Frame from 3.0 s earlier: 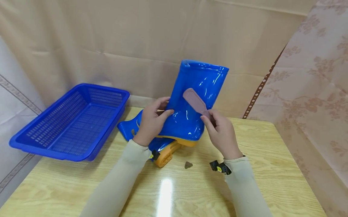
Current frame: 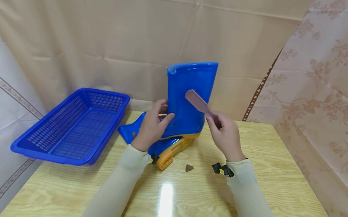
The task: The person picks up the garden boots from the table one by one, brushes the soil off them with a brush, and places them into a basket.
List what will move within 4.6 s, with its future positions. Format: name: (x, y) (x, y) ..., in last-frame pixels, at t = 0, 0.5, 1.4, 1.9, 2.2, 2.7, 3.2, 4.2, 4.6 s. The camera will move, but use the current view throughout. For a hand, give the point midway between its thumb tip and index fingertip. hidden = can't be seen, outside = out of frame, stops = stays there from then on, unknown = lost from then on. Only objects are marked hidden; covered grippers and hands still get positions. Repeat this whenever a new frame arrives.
mauve handled brush: (201, 105) (200, 105) (197, 108) (196, 113) (199, 106) (194, 117) (199, 110) (196, 114) (204, 118)
right hand: (207, 117) (207, 116) (204, 120) (203, 123) (205, 120) (201, 128) (205, 122) (204, 127) (213, 131)

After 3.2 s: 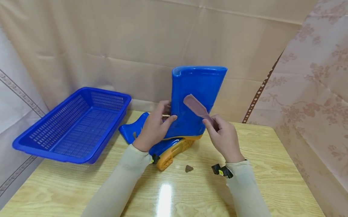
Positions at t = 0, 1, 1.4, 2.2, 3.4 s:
blue rubber boot with yellow sole: (189, 108) (184, 107) (184, 107) (181, 106) (166, 87)
mauve handled brush: (200, 110) (197, 115) (205, 118) (223, 126) (212, 109)
left hand: (176, 109) (173, 109) (173, 108) (170, 109) (150, 91)
right hand: (206, 123) (205, 127) (213, 132) (229, 141) (214, 124)

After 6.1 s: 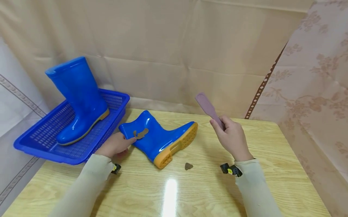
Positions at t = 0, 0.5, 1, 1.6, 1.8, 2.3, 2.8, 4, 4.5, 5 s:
blue rubber boot with mud patch: (155, 139) (155, 139) (157, 137) (157, 137) (157, 137) (159, 132) (168, 120) (179, 118) stops
mauve handled brush: (209, 109) (207, 110) (210, 110) (208, 111) (207, 112) (207, 112) (208, 112) (204, 113) (191, 112) (184, 115)
left hand: (133, 145) (136, 136) (140, 129) (142, 129) (143, 129) (144, 124) (154, 110) (167, 112) (167, 114) (166, 118)
right hand: (214, 124) (213, 125) (214, 124) (214, 126) (213, 126) (213, 126) (213, 126) (208, 126) (197, 121) (191, 122)

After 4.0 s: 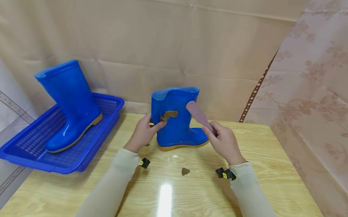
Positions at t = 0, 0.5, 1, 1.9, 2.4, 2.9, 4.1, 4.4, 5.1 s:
mauve handled brush: (201, 117) (188, 116) (182, 119) (177, 124) (180, 126) (175, 126) (179, 127) stops
left hand: (164, 116) (164, 118) (162, 122) (156, 114) stops
right hand: (205, 130) (194, 125) (188, 125) (184, 129) (186, 129) (183, 130) (187, 130) stops

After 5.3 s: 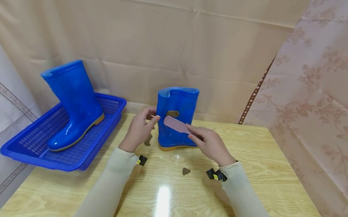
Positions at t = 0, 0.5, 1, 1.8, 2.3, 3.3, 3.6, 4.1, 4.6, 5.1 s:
mauve handled brush: (181, 127) (181, 126) (184, 127) (181, 127) (182, 127) (182, 131) (183, 125) (183, 130) (182, 120) (188, 121)
right hand: (187, 130) (188, 130) (192, 131) (188, 130) (189, 131) (190, 134) (191, 130) (190, 133) (191, 126) (196, 125)

